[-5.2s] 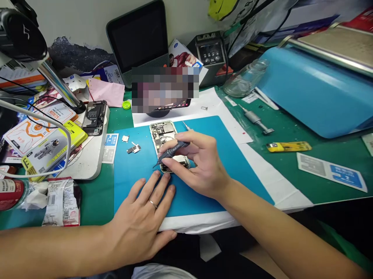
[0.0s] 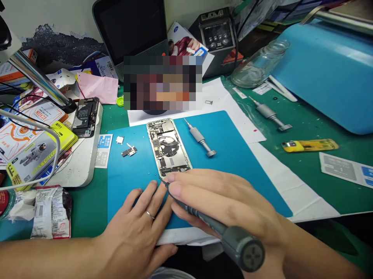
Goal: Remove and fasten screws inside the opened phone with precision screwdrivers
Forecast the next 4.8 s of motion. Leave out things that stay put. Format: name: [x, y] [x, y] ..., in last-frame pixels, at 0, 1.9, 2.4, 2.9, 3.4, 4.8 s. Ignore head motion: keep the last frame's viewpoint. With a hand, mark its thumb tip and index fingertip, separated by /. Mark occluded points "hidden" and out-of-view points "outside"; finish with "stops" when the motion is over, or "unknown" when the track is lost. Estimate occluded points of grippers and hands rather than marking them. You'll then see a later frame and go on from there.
dark gray precision screwdriver: [210, 222] hidden [205, 144] [187, 158] [175, 162] [199, 165]
left hand: [179, 244]/[176, 199] [178, 246]/[176, 197] [178, 246]/[177, 197] [175, 244]/[176, 196] [177, 247]/[176, 197] [161, 193]/[166, 192]

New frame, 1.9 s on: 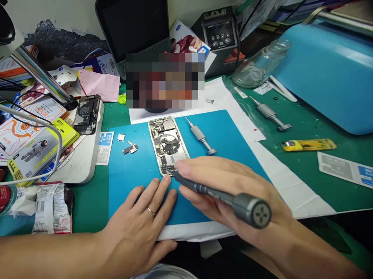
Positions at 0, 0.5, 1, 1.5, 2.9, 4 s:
dark gray precision screwdriver: hidden [207, 140] [189, 154] [176, 159] [202, 160] [187, 163]
left hand: [178, 242]/[177, 194] [178, 242]/[177, 194] [175, 240]/[177, 193] [177, 242]/[176, 194] [162, 190]/[167, 189] [161, 188]/[163, 198]

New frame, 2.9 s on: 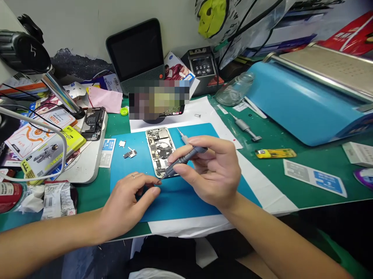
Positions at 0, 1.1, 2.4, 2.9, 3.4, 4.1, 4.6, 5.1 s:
dark gray precision screwdriver: [184, 159] [175, 163] [177, 161] [177, 161] [185, 156] [178, 155] stops
left hand: [158, 188]/[162, 188] [156, 186]/[159, 195] [157, 187]/[161, 191] [158, 187]/[160, 191] [159, 190]/[161, 188] [169, 220]/[166, 181] stops
right hand: [175, 166]/[188, 148] [173, 170]/[176, 141] [172, 168]/[182, 140] [171, 169]/[180, 141] [177, 163]/[193, 135] [174, 158]/[170, 143] [172, 158]/[168, 143] [172, 158]/[167, 142]

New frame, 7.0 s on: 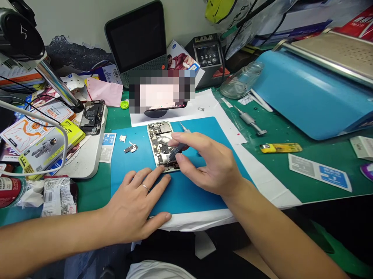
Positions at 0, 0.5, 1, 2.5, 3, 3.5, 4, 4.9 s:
right hand: [177, 154]/[169, 139] [176, 154]/[169, 139] [175, 155]/[167, 147] [174, 156]/[165, 145] [173, 157]/[167, 143] stops

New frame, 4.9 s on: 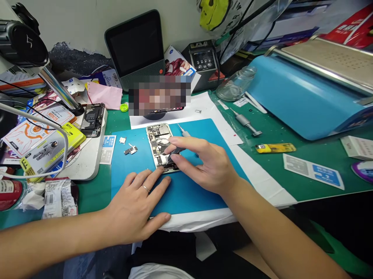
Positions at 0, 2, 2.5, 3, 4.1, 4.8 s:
dark gray precision screwdriver: [174, 154] [184, 185] [197, 224] hidden [196, 123] [196, 124]
right hand: [174, 156]/[167, 143] [165, 180]/[155, 173] [162, 206]/[160, 215] unknown

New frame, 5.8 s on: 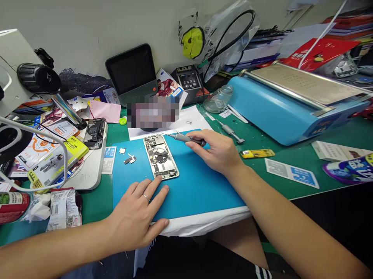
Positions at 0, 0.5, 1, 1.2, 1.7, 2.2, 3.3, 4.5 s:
dark gray precision screwdriver: [196, 141] [187, 139] stops
silver precision screwdriver: [183, 138] [209, 138] [197, 141] [196, 140] [196, 134] [195, 137] [194, 142] [194, 142]
right hand: [188, 142]/[185, 138] [195, 137]/[195, 138] [194, 140]/[190, 134] [192, 138]/[188, 129] [183, 140]/[190, 117] [184, 141]/[190, 121] [183, 147]/[185, 128] [185, 147]/[187, 126]

